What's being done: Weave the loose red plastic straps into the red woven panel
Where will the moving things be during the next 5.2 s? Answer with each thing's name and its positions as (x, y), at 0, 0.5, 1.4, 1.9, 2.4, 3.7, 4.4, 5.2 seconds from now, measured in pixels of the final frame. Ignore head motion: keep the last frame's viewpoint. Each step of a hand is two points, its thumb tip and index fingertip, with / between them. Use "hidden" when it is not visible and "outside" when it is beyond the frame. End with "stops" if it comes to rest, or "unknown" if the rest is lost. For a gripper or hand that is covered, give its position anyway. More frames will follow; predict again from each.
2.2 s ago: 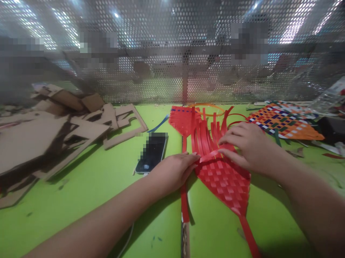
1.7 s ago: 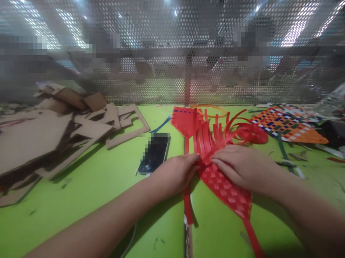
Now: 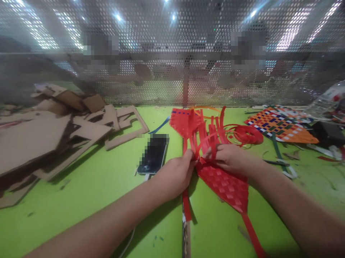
left hand: (194, 162)/(192, 166) (195, 162)/(194, 166) (196, 163)/(195, 166) (195, 163)/(194, 166) (195, 162)/(193, 167) (197, 164)/(200, 161) (196, 166)/(202, 159) (196, 169)/(204, 163)
right hand: (209, 161)/(203, 165) (208, 161)/(201, 161) (210, 157)/(209, 157) (205, 159)/(206, 152) (215, 171)/(212, 173) (216, 163)/(206, 163) (220, 158)/(210, 155) (226, 151)/(226, 155)

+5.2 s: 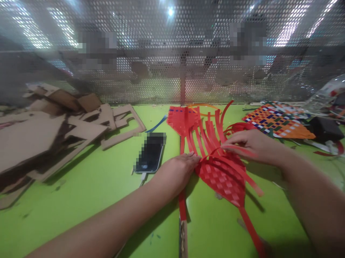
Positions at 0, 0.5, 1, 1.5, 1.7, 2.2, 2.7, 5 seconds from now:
right hand: (223, 148)/(223, 152) (234, 139)/(238, 140) (236, 145)/(244, 146) (226, 154)/(229, 157) (220, 158)/(217, 161) (213, 151)/(213, 148) (215, 141)/(219, 143) unknown

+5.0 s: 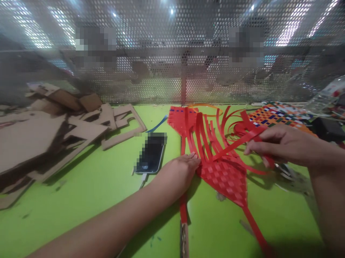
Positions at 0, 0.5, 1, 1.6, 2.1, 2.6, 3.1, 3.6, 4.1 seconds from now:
left hand: (195, 167)/(202, 163) (195, 167)/(201, 166) (195, 169)/(203, 163) (193, 165)/(198, 166) (194, 171)/(204, 167) (194, 168)/(199, 168) (187, 171)/(200, 169) (199, 171)/(199, 172) (201, 173)/(200, 171)

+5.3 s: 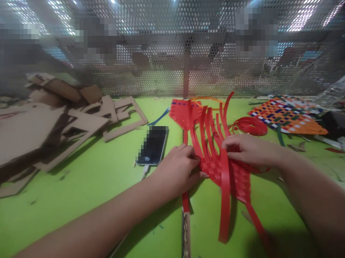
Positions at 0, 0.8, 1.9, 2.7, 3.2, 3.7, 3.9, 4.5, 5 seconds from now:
left hand: (206, 176)/(199, 168) (204, 173)/(206, 164) (206, 176)/(201, 162) (206, 176)/(193, 175) (205, 174)/(194, 173) (205, 175)/(194, 175) (207, 173)/(196, 172) (202, 169)/(197, 170) (197, 167)/(194, 168)
right hand: (225, 157)/(228, 159) (228, 159)/(229, 161) (242, 155)/(232, 140) (229, 153)/(227, 153) (229, 148)/(226, 147) (226, 154)/(225, 156) (224, 154)/(225, 156) (222, 155)/(219, 157) (222, 155)/(220, 157)

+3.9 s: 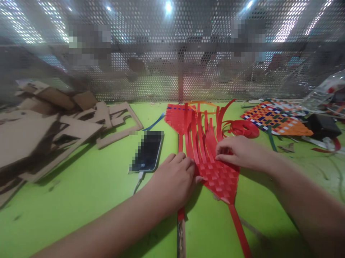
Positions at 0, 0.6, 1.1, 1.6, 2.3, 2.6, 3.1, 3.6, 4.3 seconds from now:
metal tweezers: hidden hidden hidden hidden (261, 151) (261, 148) (289, 117) (225, 126) (227, 134)
left hand: (202, 177)/(192, 176) (197, 174)/(192, 175) (193, 171)/(190, 173) (213, 171)/(213, 157) stops

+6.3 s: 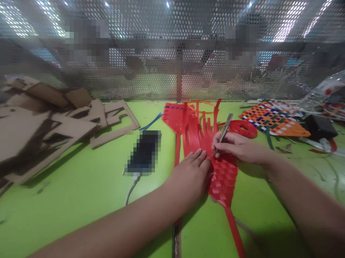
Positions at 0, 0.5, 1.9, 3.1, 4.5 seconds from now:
left hand: (212, 173)/(211, 159) (212, 173)/(210, 161) (205, 176)/(213, 164) (208, 173)/(211, 161) (210, 146)/(207, 145)

